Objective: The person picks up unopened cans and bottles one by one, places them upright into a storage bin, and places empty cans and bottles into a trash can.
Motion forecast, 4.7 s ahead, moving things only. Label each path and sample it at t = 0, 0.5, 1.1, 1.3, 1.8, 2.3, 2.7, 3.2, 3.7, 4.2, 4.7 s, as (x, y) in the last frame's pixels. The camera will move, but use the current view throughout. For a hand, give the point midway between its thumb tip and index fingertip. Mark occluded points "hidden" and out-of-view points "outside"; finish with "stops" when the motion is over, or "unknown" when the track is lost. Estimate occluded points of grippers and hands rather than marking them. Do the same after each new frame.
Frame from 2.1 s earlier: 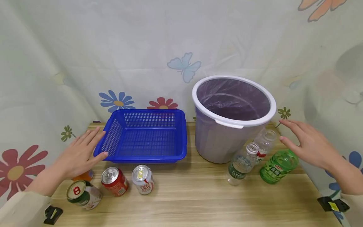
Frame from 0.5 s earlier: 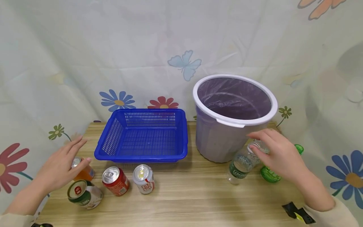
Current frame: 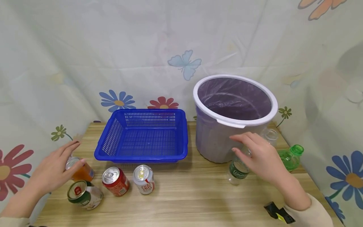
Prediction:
left hand: (89, 150) (86, 152) (84, 154) (83, 155) (86, 156) (89, 158) (90, 159) (91, 162) (90, 164) stops
right hand: (233, 143) (218, 144) (204, 142) (200, 141) (194, 139) (190, 139) (190, 138) (188, 138) stops

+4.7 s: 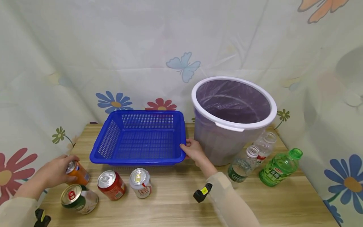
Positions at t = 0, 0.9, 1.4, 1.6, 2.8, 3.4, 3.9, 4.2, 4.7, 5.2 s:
orange soda can: (77, 173) (76, 172) (72, 166) (71, 161) (82, 142) (96, 137) (105, 137) (109, 138) (113, 139) (116, 140)
left hand: (85, 168) (82, 168) (79, 160) (78, 156) (90, 137) (104, 133) (112, 133) (115, 133) (120, 134) (122, 135)

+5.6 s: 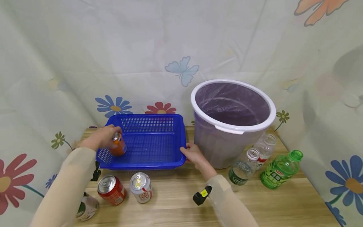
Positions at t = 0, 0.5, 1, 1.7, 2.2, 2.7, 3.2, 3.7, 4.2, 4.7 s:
orange soda can: (117, 144) (119, 144) (120, 143) (121, 141) (122, 138) (123, 135) (124, 134) stops
left hand: (123, 139) (125, 139) (126, 138) (127, 135) (128, 132) (130, 128) (131, 126) stops

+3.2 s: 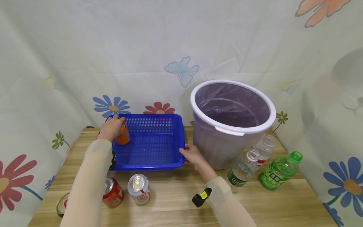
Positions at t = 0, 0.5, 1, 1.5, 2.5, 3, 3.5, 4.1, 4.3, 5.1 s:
left hand: (129, 126) (129, 125) (130, 124) (130, 124) (131, 123) (129, 127) (122, 133) (111, 144) (108, 150) (95, 173)

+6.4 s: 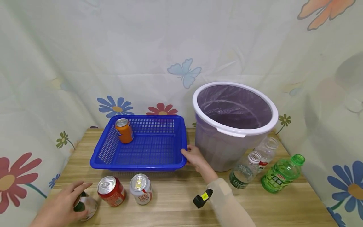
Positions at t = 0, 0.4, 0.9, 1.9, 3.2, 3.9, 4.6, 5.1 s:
green and white can: (84, 206) (84, 206) (85, 205) (85, 205) (79, 200) (76, 193) (78, 180) (83, 171)
left hand: (98, 196) (98, 197) (95, 199) (95, 200) (90, 195) (88, 188) (89, 176) (94, 168)

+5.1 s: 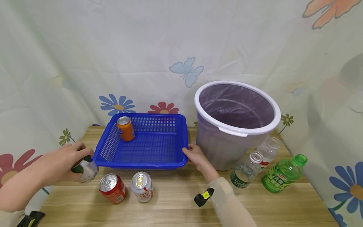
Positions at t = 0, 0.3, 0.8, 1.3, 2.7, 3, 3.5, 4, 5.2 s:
green and white can: (86, 168) (90, 163) (97, 154) (103, 148) (120, 139) (121, 140) stops
left hand: (96, 166) (101, 161) (106, 153) (111, 145) (129, 135) stops

